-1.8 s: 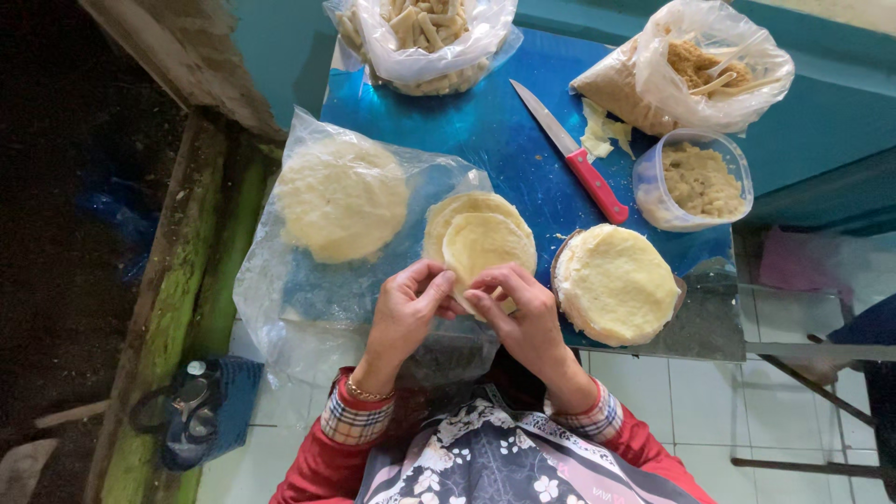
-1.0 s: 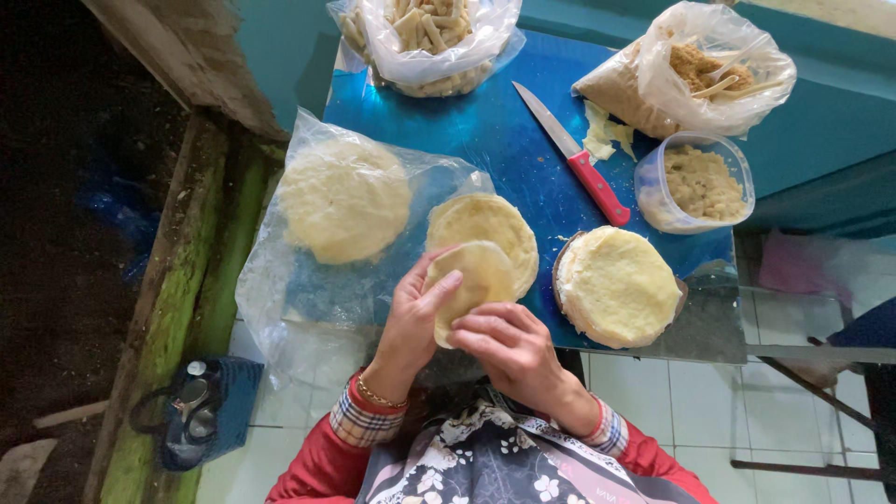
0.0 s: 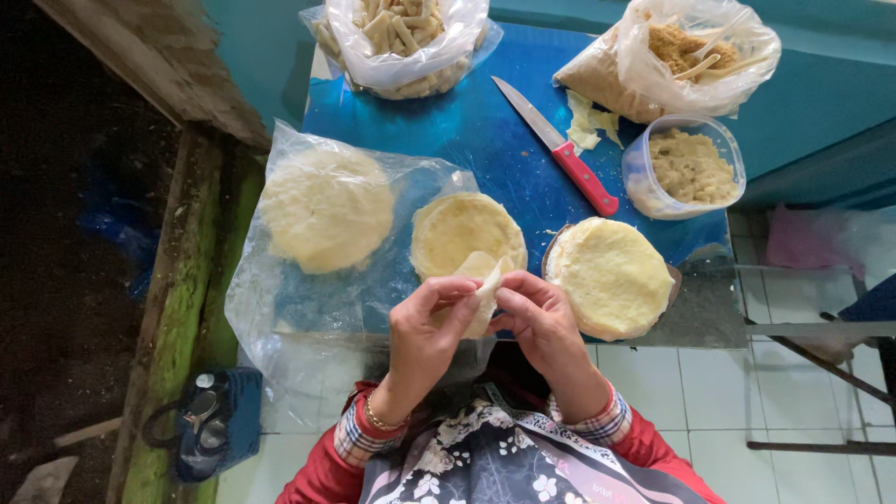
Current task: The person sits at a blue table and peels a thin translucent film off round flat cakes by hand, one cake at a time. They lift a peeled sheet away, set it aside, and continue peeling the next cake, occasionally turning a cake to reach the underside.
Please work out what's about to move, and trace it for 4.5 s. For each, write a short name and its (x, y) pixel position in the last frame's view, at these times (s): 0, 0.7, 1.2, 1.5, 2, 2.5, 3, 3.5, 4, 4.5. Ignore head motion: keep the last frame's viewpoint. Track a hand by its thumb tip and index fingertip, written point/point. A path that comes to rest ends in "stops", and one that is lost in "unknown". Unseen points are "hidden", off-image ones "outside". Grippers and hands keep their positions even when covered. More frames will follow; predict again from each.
thin round pale wrapper: (483, 287) (518, 315) (476, 271) (459, 272) (461, 273) (456, 269) (460, 267) (457, 263) (465, 263) (472, 280)
left hand: (473, 296)/(472, 285) (479, 301)/(488, 292) (431, 260)/(438, 245) (437, 287)/(436, 270) (451, 289)/(446, 286) (458, 294)/(455, 290) (459, 300)/(458, 294) (460, 296)/(464, 291) (467, 299)/(469, 297) (455, 300)/(460, 286)
right hand: (508, 293)/(496, 288) (573, 284)/(556, 273) (503, 270)/(505, 256) (489, 276)/(484, 266) (490, 284)/(487, 273) (477, 299)/(473, 293) (476, 299)/(476, 293) (474, 302)/(480, 289) (477, 304)/(487, 287) (496, 296)/(492, 290)

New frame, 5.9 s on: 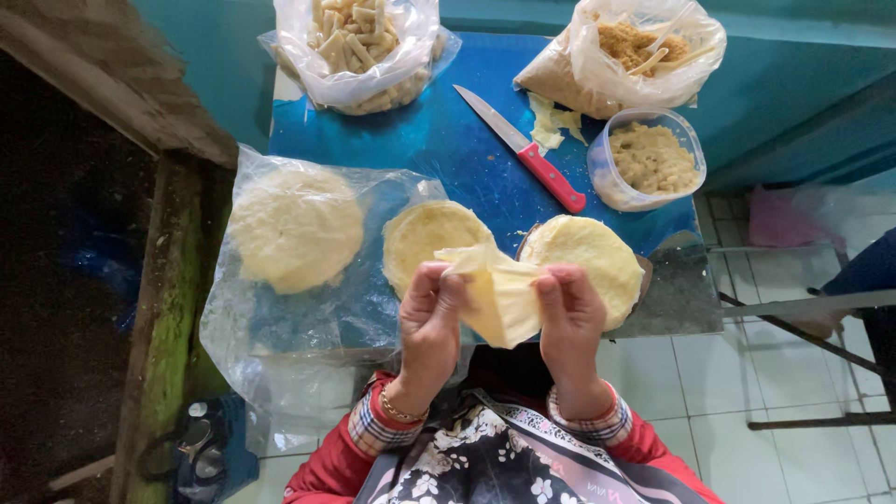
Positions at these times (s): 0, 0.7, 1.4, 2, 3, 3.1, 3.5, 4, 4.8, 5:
thin round pale wrapper: (479, 290) (514, 315) (485, 294) (455, 277) (415, 287) (415, 289) (425, 287) (515, 325) (605, 252) (650, 210)
thin round pale wrapper: (519, 297) (544, 294) (568, 292) (577, 275) (589, 268) stops
left hand: (453, 279)/(460, 275) (514, 304)/(511, 301) (430, 276)/(437, 284) (394, 263)/(404, 273) (380, 266)/(391, 275) (385, 268)/(396, 277) (401, 271)/(411, 279) (499, 276)/(517, 280) (572, 234)/(570, 222) (602, 220)/(610, 212)
right hand: (543, 274)/(540, 270) (530, 298)/(539, 290) (606, 258)/(609, 262) (629, 239)/(629, 247) (623, 236)/(628, 234) (623, 234)/(627, 234) (621, 239)/(642, 226) (578, 305)/(519, 272) (641, 235)/(652, 228) (669, 233)/(684, 229)

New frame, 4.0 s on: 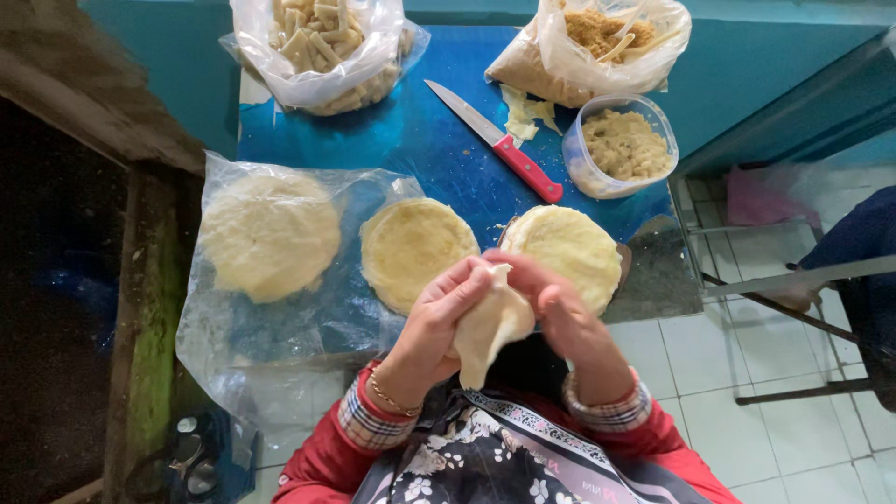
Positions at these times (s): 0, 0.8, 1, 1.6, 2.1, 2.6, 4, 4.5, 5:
thin round pale wrapper: (490, 322) (579, 243) (620, 198) (564, 262) (559, 259) stops
left hand: (477, 273)/(495, 275) (547, 226)/(544, 215) (575, 210)/(583, 201) (512, 294)/(534, 285) (536, 290)/(544, 247) (445, 268)/(450, 247) (409, 280)/(409, 277) (421, 286)/(424, 285) (424, 284)/(412, 285)
right hand: (556, 297)/(498, 267) (617, 223)/(627, 216) (644, 220)/(657, 215) (583, 312)/(583, 298) (552, 312)/(571, 248) (526, 297)/(539, 261) (426, 284)/(430, 269) (431, 284)/(441, 272) (444, 274)/(444, 268)

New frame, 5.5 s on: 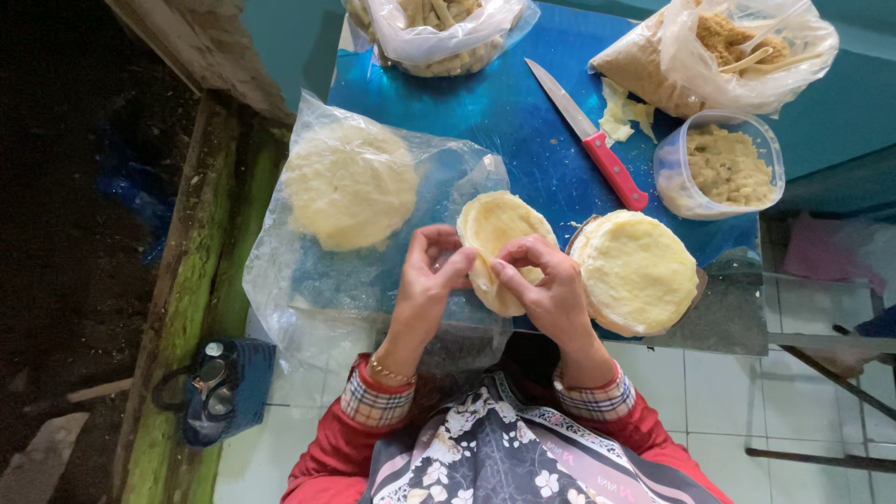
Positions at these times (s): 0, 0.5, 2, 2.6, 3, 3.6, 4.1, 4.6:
stack of round yellowish wrappers: (504, 244) (503, 239) (480, 266) (495, 271) (479, 230) (468, 223) stops
round wrapper with deep yellow side: hidden hidden hidden (543, 245) (604, 244) (555, 278) (505, 276) (548, 207)
left hand: (466, 252)/(458, 235) (480, 247)/(458, 205) (463, 248)/(461, 224) (484, 262)/(476, 237) (433, 215)/(438, 202) (523, 274)/(529, 237) (477, 269)/(471, 248) (456, 191)/(459, 173)
right hand: (496, 265)/(501, 259) (500, 254)/(502, 247) (517, 252)/(523, 251) (522, 258)/(541, 236) (633, 231)/(640, 210) (589, 259)/(573, 235) (534, 253)/(536, 239) (583, 189)/(589, 178)

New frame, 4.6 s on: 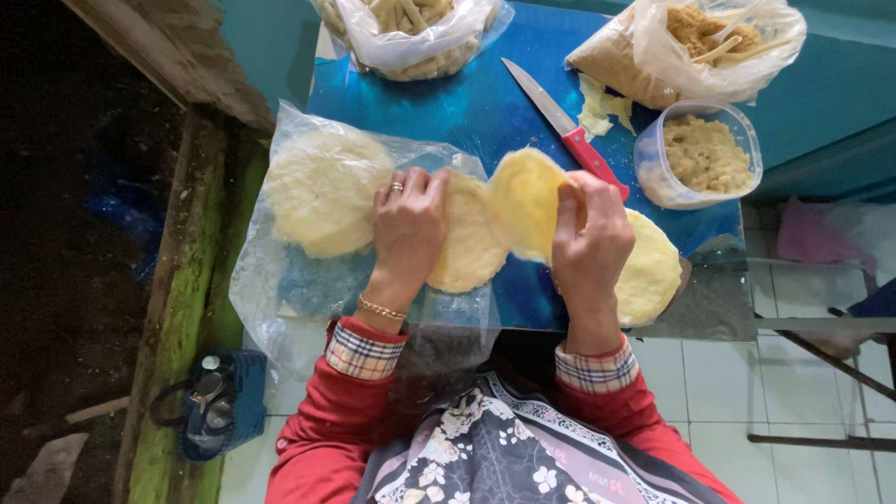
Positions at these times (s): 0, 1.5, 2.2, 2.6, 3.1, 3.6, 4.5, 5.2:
thin round pale wrapper: (466, 249) (553, 301) (613, 275) (616, 271) (611, 264) (617, 263) stops
round wrapper with deep yellow side: (529, 204) (532, 191) (532, 191) (532, 191) (532, 191) (532, 191) (524, 201) (498, 294)
left hand: (440, 193)/(443, 175) (534, 291)/(546, 262) (580, 239)/(577, 220) (570, 243)/(594, 228) (570, 239)/(568, 214) (581, 308)/(585, 300) (530, 173)/(528, 159) (456, 292)/(473, 263)
right hand: (564, 185)/(570, 174) (586, 286)/(574, 272) (641, 244)/(642, 242) (635, 238)/(644, 236) (635, 233)/(645, 234) (620, 285)/(634, 274) (615, 275)/(626, 268) (539, 274)/(528, 241)

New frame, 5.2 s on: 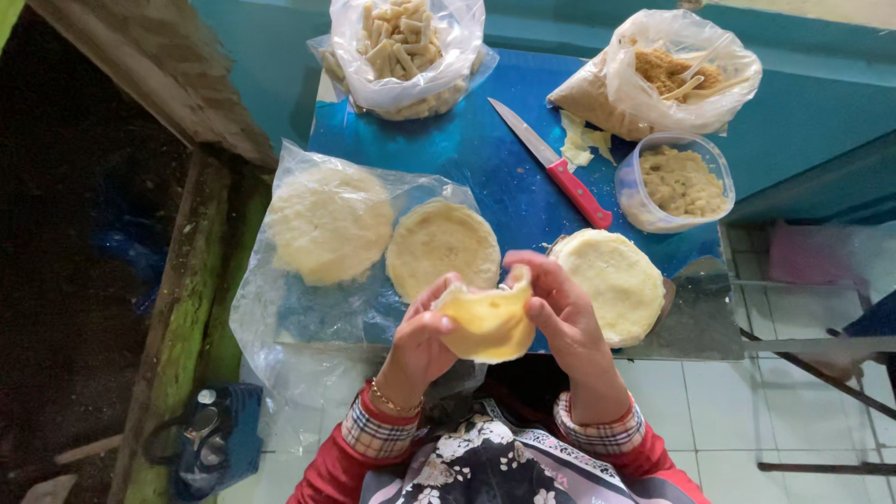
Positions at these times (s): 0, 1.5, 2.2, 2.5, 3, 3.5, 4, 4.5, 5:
round wrapper with deep yellow side: (489, 319) (491, 305) (485, 305) (485, 309) (489, 314) (482, 317) (499, 304) (496, 299) (496, 307)
left hand: (449, 318)/(465, 290) (492, 318)/(485, 315) (488, 317)/(477, 318) (479, 312)/(471, 301) (474, 317)/(474, 314) (476, 298)/(476, 295) (480, 307)/(483, 300) (494, 305)/(488, 298) (491, 312)/(489, 304)
right hand: (529, 299)/(517, 268) (506, 319)/(500, 310) (496, 318)/(494, 312) (494, 326)/(495, 319) (509, 315)/(504, 313) (498, 323)/(497, 317) (515, 306)/(521, 301) stops

